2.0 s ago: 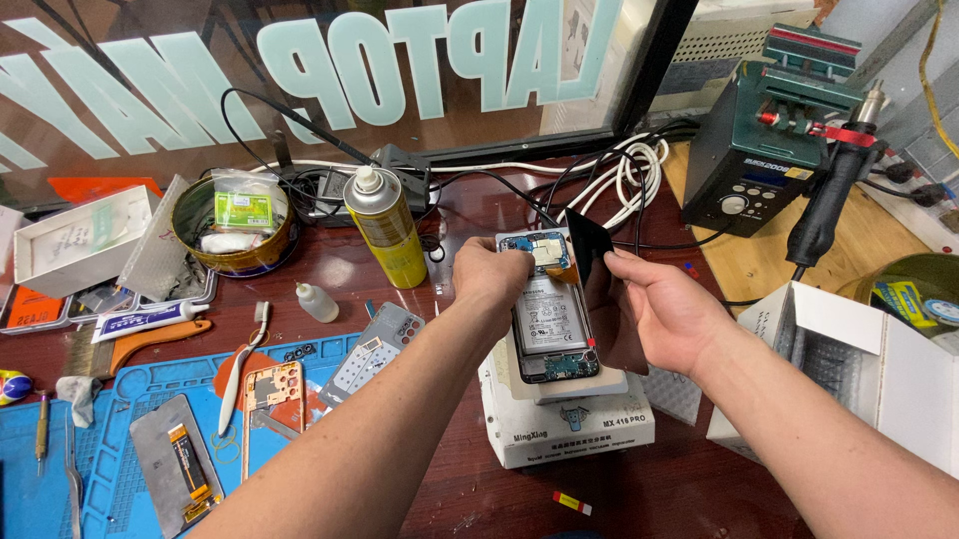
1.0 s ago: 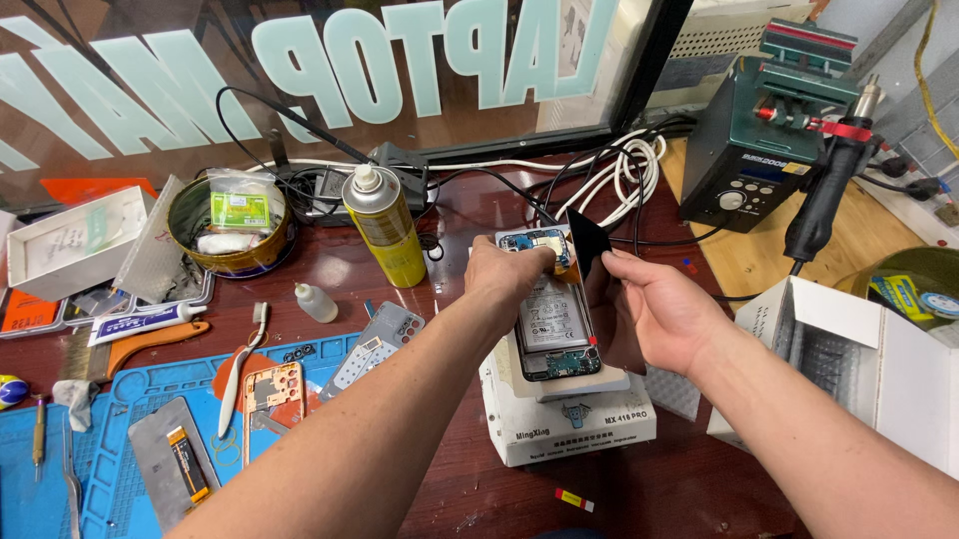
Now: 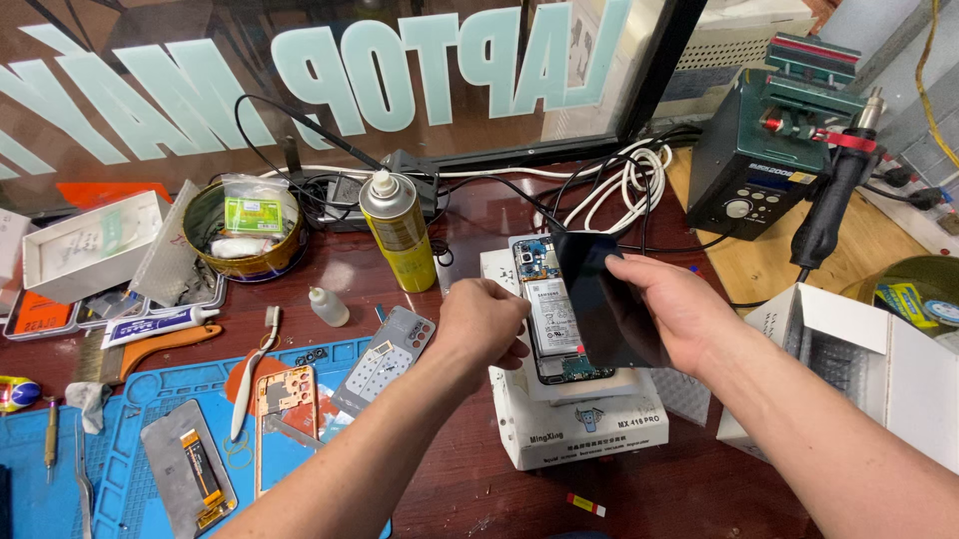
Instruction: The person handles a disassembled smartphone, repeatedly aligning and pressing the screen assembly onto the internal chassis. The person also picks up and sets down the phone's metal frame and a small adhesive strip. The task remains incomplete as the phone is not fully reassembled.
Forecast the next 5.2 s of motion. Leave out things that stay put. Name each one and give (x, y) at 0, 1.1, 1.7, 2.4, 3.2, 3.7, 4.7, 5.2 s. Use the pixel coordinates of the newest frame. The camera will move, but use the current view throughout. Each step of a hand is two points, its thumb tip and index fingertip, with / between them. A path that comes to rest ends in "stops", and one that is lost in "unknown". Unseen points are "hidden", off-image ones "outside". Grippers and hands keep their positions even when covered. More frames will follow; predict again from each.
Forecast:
black phone screen assembly with orange flex cable: (608, 299) (589, 309) stops
left hand: (521, 305)/(517, 315) (526, 292)/(518, 292) (526, 291)/(521, 286) (518, 287)/(507, 267) stops
right hand: (612, 262)/(595, 267) (592, 276)/(592, 263) stops

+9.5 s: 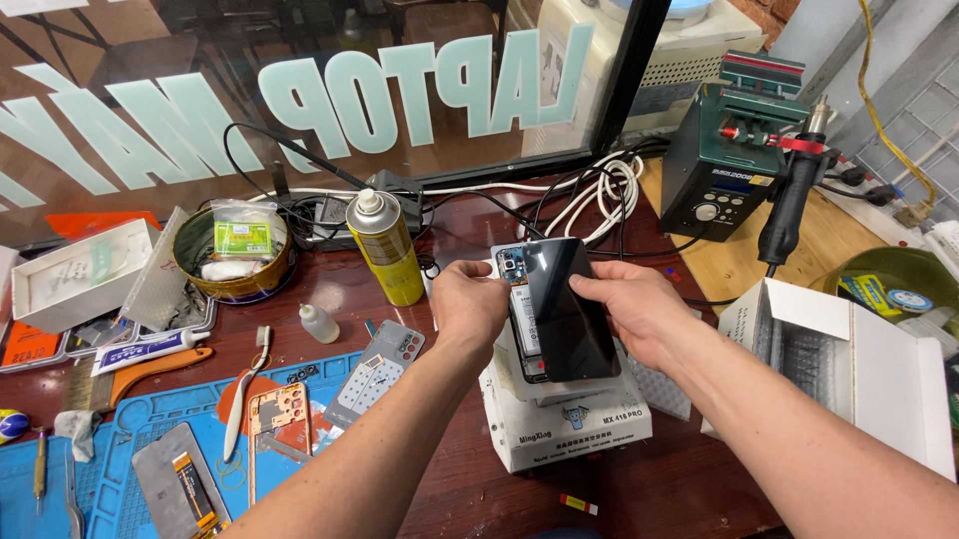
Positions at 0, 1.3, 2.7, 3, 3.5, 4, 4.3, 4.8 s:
black phone screen assembly with orange flex cable: (571, 310) (580, 290) (562, 300) (558, 302) (537, 274) (524, 261) (514, 265) (506, 277)
left hand: (499, 285)/(486, 273) (506, 291)/(504, 287) (526, 309)/(520, 313) (537, 316)/(529, 320) (505, 278)/(516, 278) (493, 277)/(508, 278) (486, 280)/(497, 278) (480, 293)/(499, 286)
right hand: (575, 280)/(568, 273) (589, 261)/(583, 255) (571, 266)/(562, 261) (573, 266)/(565, 267) (603, 269)/(592, 268) (602, 286)/(591, 277) (595, 284)/(583, 275) (586, 265)/(580, 251)

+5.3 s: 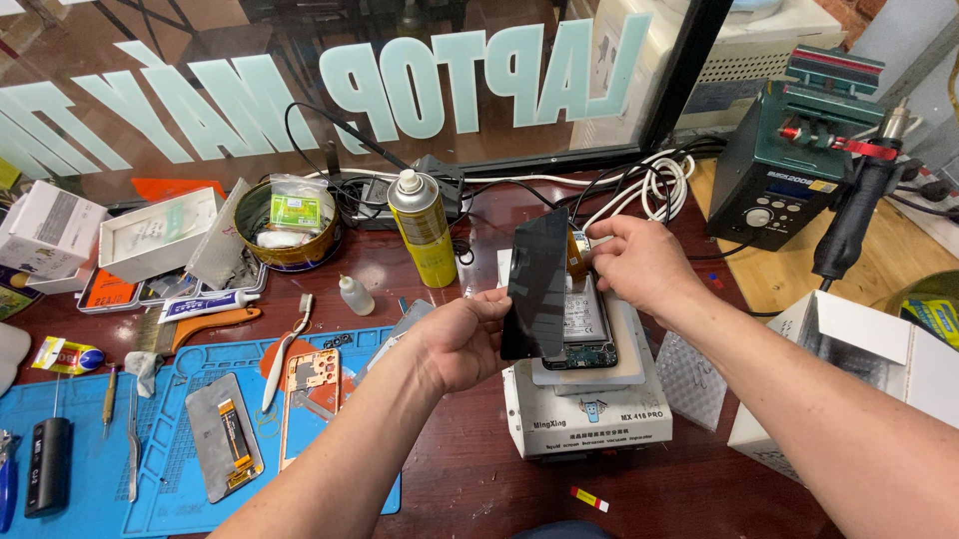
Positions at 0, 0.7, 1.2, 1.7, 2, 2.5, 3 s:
black phone screen assembly with orange flex cable: (536, 284) (538, 294) (411, 307) (403, 342) (432, 374) (441, 378) (419, 368)
left hand: (512, 300)/(530, 293) (515, 303)/(535, 296) (421, 321)/(459, 321) (388, 357)/(408, 344) (427, 386)/(434, 376) (430, 396)/(410, 370) (498, 308)/(492, 308)
right hand: (599, 260)/(589, 233) (592, 274)/(569, 238) (475, 241)/(460, 227) (453, 250)/(451, 242) (577, 239)/(573, 231) (568, 271)/(555, 236) (565, 270)/(546, 237)

